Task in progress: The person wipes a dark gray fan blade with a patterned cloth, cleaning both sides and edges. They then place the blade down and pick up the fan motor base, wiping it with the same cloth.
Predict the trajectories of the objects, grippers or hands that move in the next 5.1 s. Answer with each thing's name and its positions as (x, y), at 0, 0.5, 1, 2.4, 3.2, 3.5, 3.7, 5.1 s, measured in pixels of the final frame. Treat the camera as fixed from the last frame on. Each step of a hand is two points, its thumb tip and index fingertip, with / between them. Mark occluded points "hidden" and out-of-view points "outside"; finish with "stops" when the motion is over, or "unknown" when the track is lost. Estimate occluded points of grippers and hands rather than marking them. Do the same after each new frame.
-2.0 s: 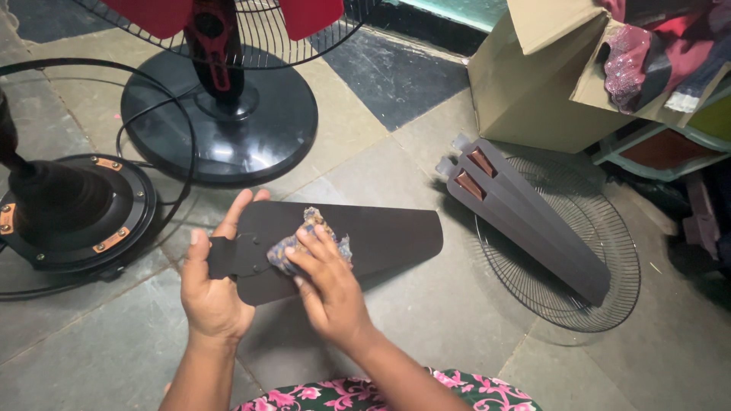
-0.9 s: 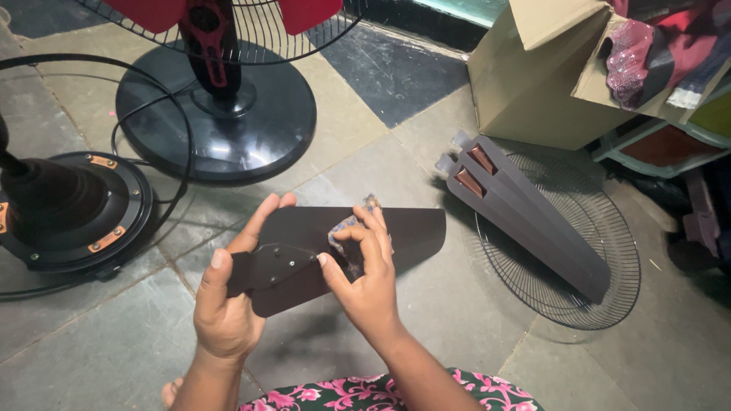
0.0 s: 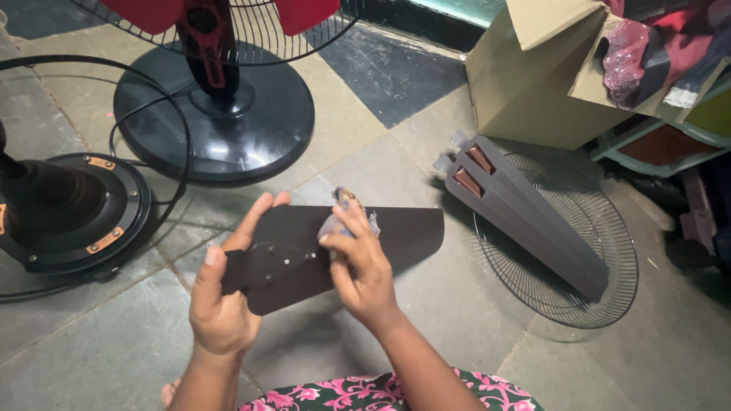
dark gray fan blade: (326, 250) (327, 249) (327, 249) (298, 258) (305, 258) stops
patterned cloth: (348, 224) (383, 218) (328, 230) (210, 255) (210, 246) (232, 226) (224, 253) (335, 248)
left hand: (211, 245)/(269, 202) (191, 234)/(255, 198) (182, 232)/(248, 197) (162, 237)/(224, 192) (199, 237)/(233, 194) (180, 234)/(233, 194) (175, 227)/(230, 192) (195, 235)/(219, 202)
right hand: (339, 258)/(330, 241) (372, 224)/(379, 199) (335, 250)/(326, 227) (208, 284)/(205, 265) (216, 270)/(218, 255) (235, 245)/(237, 233) (233, 283)/(230, 270) (341, 269)/(338, 256)

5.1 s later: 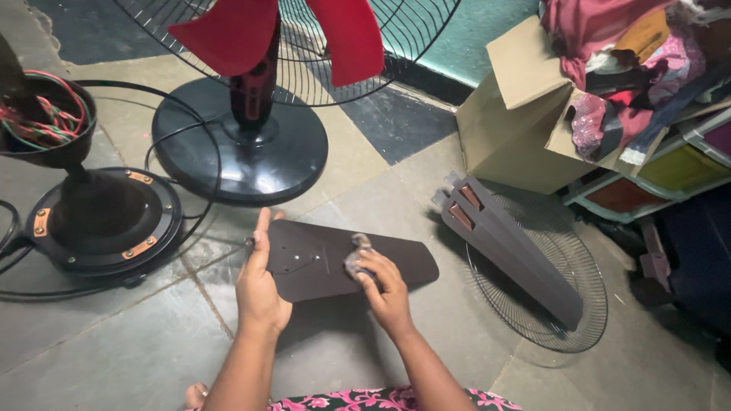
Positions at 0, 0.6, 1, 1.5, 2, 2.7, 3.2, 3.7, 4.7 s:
dark gray fan blade: (340, 261) (346, 256) (349, 261) (352, 261) (352, 261) (357, 260) (356, 257) (357, 258) (344, 262)
patterned cloth: (359, 258) (355, 246) (386, 251) (385, 252) (351, 253) (394, 242) (304, 229) (316, 233) (298, 275)
left hand: (255, 235)/(270, 210) (256, 230)/(270, 206) (256, 232)/(269, 212) (255, 233)/(271, 213) (257, 233)/(273, 213) (258, 230)/(279, 209) (259, 235)/(271, 209) (257, 232)/(279, 207) (241, 235)/(268, 212)
right hand: (362, 276)/(360, 265) (357, 265)/(354, 247) (382, 250)/(389, 237) (382, 252)/(390, 241) (348, 268)/(352, 243) (393, 250)/(397, 234) (308, 249)/(305, 223) (322, 248)/(316, 228) (305, 301)/(296, 280)

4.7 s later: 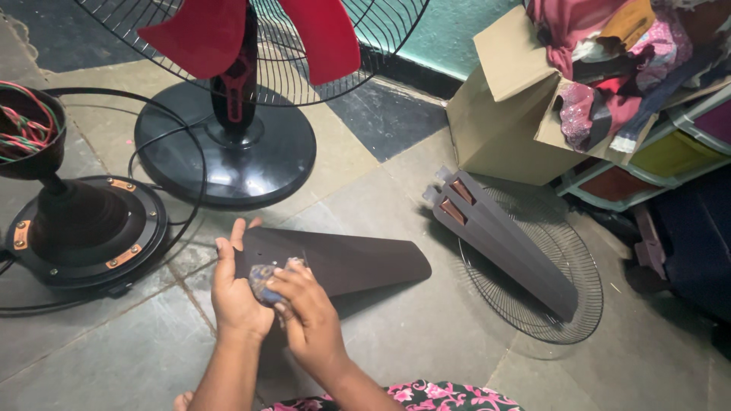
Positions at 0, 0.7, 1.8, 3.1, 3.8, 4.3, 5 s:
dark gray fan blade: (326, 264) (331, 262) (335, 268) (338, 260) (333, 251) (325, 256) (322, 250)
patterned cloth: (275, 281) (375, 261) (347, 268) (347, 268) (340, 249) (406, 244) (401, 235)
left hand: (215, 243)/(245, 218) (229, 238)/(253, 216) (220, 246)/(249, 228) (219, 230)/(252, 215) (231, 223)/(257, 212) (222, 227)/(250, 219) (223, 224)/(252, 212)
right hand: (285, 306)/(273, 285) (381, 272)/(378, 256) (372, 357)/(387, 323) (375, 349)/(385, 320) (344, 266)/(338, 240) (409, 248)/(408, 236) (404, 239)/(404, 226)

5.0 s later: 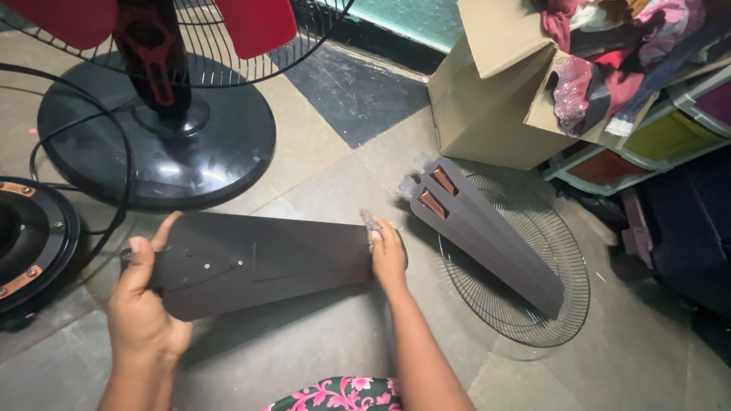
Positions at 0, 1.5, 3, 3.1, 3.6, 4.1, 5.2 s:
patterned cloth: (372, 231) (371, 242) (348, 236) (343, 233) (292, 253) (300, 252) (257, 273)
left hand: (132, 238)/(179, 218) (149, 246)/(202, 218) (145, 252)/(199, 222) (152, 252)/(206, 221) (149, 251)/(203, 219) (143, 255)/(198, 220) (125, 258)/(179, 228)
right hand: (376, 234)/(376, 220) (371, 250)/(375, 227) (348, 245)/(352, 218) (346, 247)/(349, 217) (310, 279)/(288, 257) (316, 275)/(297, 259) (269, 302)/(255, 283)

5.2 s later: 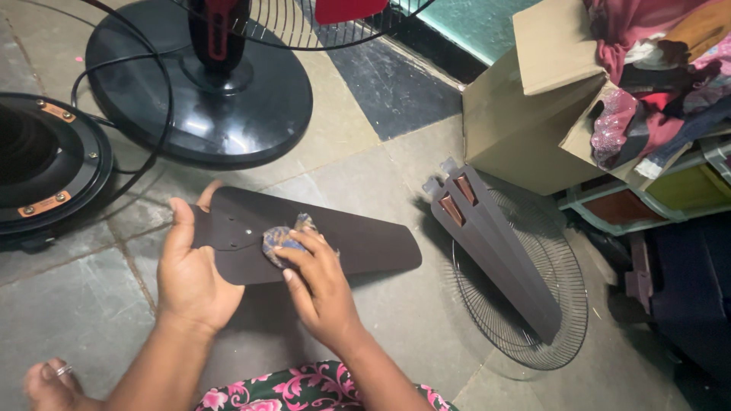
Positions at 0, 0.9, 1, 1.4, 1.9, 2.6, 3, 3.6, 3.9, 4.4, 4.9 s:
dark gray fan blade: (302, 240) (307, 240) (308, 240) (304, 240) (296, 233) (271, 225) (275, 236) (272, 236) (272, 239) (279, 235) (281, 236)
patterned cloth: (291, 243) (343, 217) (347, 217) (396, 228) (384, 237) (346, 240) (304, 251) (360, 259) (376, 245) (302, 248) (334, 240)
left hand: (171, 201)/(225, 183) (199, 240)/(260, 211) (201, 244)/(262, 214) (201, 239)/(258, 210) (185, 235)/(228, 206) (170, 187)/(170, 178) (173, 206)/(165, 190) (167, 207)/(171, 177) (169, 205)/(187, 199) (181, 194)/(223, 200) (184, 198)/(219, 196)
right hand: (295, 275)/(285, 254) (338, 252)/(342, 215) (348, 254)/(347, 215) (399, 239)/(397, 217) (384, 240)/(381, 227) (360, 253)/(347, 234) (321, 270)/(306, 244) (361, 263)/(355, 242) (373, 247)/(379, 232) (311, 267)/(299, 242) (321, 275)/(328, 227)

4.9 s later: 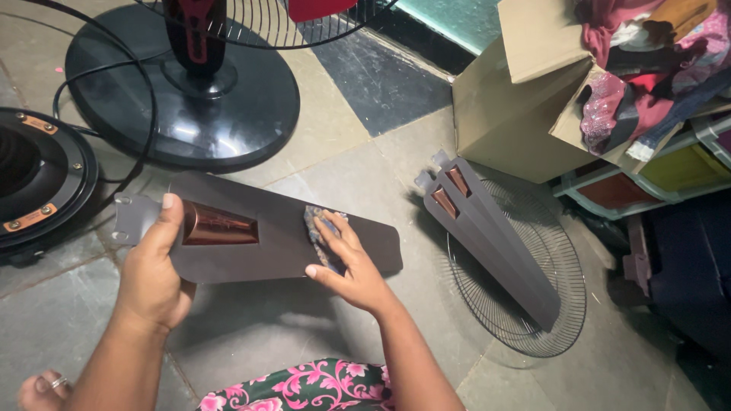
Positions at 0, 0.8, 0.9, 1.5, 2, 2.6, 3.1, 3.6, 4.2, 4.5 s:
dark gray fan blade: (268, 235) (270, 236) (270, 236) (271, 236) (271, 235) (273, 236) (272, 237) (272, 236) (282, 236) (287, 238)
patterned cloth: (323, 236) (316, 237) (316, 237) (318, 231) (318, 232) (321, 242) (321, 243) (319, 239) (289, 244) (300, 238)
left hand: (165, 202)/(202, 198) (167, 203)/(204, 202) (168, 203)/(207, 206) (171, 202)/(210, 201) (171, 202)/(210, 202) (171, 203)/(212, 202) (171, 202)/(212, 201) (169, 203)/(212, 203) (183, 205)/(232, 210) (199, 213)/(246, 218)
right hand: (312, 273)/(317, 224) (312, 280)/(307, 223) (314, 278)/(307, 222) (307, 257)/(309, 222) (309, 255)/(309, 222) (333, 244)/(323, 244) (337, 242)/(327, 245) (322, 240)/(320, 236) (297, 266)/(279, 246) (308, 264)/(290, 246)

